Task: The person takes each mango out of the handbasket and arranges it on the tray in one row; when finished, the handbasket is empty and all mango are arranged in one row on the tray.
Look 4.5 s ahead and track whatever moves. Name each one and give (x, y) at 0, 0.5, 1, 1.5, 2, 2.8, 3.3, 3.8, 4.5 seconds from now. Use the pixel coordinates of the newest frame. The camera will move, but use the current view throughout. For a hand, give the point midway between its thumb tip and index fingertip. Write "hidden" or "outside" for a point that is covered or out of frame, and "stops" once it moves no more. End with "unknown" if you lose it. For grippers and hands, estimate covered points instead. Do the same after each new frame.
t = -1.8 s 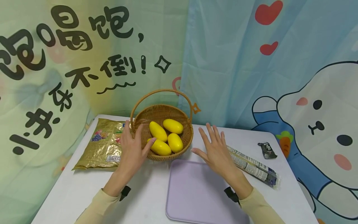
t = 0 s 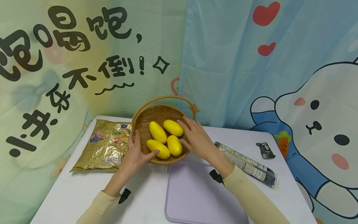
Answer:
yellow mango: (173, 128) (172, 128) (173, 128) (174, 129) (173, 129) (176, 126) (179, 129) (184, 139) (196, 166)
right hand: (183, 130) (179, 128) (178, 128) (179, 129) (179, 129) (179, 129) (182, 131) (187, 141) (199, 164)

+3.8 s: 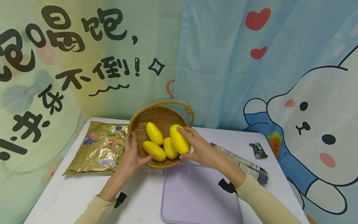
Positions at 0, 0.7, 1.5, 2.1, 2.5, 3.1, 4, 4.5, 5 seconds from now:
yellow mango: (180, 139) (192, 166) (175, 182) stops
right hand: (183, 142) (195, 165) (179, 179) (178, 181) (179, 181) (186, 167) (180, 134) (173, 138) (172, 144)

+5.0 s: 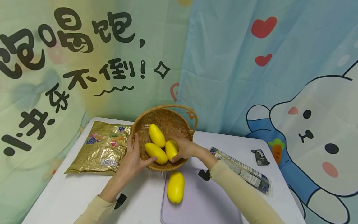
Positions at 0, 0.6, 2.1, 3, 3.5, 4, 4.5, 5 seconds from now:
yellow mango: (173, 151) (173, 152) (184, 140) (203, 165) (196, 183) (192, 188) stops
right hand: (174, 146) (173, 150) (186, 141) (205, 165) (199, 181) (195, 187) stops

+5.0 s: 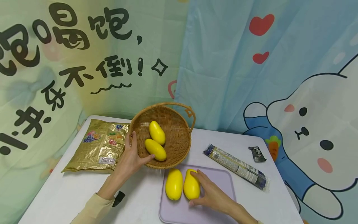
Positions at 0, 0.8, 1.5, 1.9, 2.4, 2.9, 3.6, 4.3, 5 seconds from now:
yellow mango: (157, 133) (157, 133) (157, 133) (157, 133) (158, 132) (157, 133) (154, 132) (158, 132) (176, 129)
right hand: (194, 184) (202, 160) (175, 132) (167, 129) (163, 133) (162, 135) (158, 134) (160, 133) (178, 131)

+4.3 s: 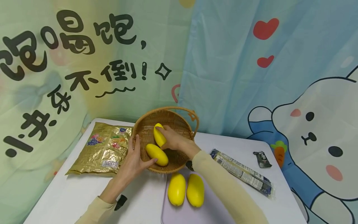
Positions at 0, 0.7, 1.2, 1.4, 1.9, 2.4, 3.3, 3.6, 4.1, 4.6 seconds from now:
yellow mango: (161, 135) (179, 133) (194, 141) (205, 142) (217, 166) (214, 190) (212, 194) stops
right hand: (163, 136) (181, 134) (197, 143) (208, 145) (220, 167) (216, 187) (215, 191) stops

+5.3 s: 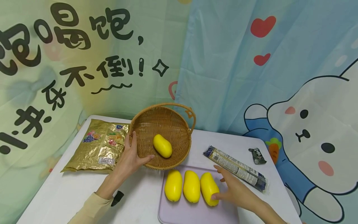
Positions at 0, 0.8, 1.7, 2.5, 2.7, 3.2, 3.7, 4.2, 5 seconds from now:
yellow mango: (163, 146) (163, 146) (163, 146) (162, 147) (162, 146) (161, 146) (161, 145) (163, 144) (176, 144)
right hand: (215, 178) (192, 149) (169, 137) (166, 142) (166, 144) (164, 145) (165, 145) (167, 144) (180, 145)

